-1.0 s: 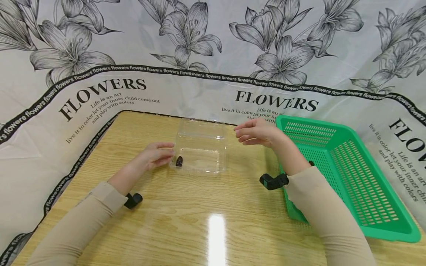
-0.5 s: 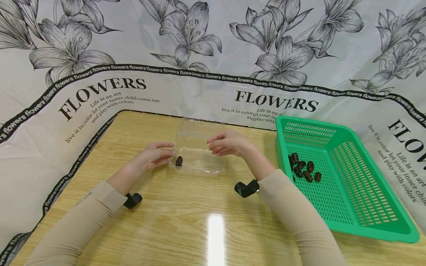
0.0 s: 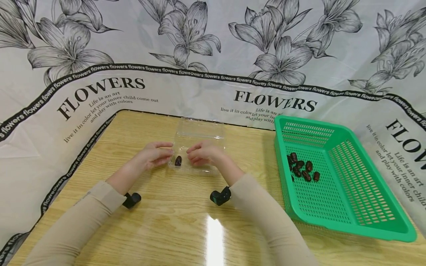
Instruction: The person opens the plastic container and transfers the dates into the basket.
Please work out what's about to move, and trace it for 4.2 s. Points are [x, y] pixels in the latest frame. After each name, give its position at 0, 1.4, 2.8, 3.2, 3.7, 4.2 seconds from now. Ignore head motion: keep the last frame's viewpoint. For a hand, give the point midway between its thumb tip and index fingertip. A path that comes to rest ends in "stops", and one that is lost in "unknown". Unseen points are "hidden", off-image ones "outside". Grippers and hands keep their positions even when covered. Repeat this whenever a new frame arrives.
dark brown date: [178, 160] [178, 161] [198, 140] [212, 136] [229, 133] [252, 137]
right hand: [194, 155] [183, 159] [205, 137] [219, 132] [236, 130] [259, 132]

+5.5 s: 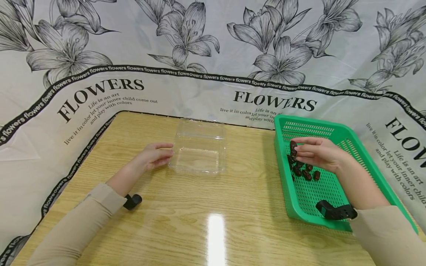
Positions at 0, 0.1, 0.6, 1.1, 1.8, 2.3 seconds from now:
dark brown date: [293, 148] [294, 148] [300, 146] [302, 146] [301, 149] [300, 151]

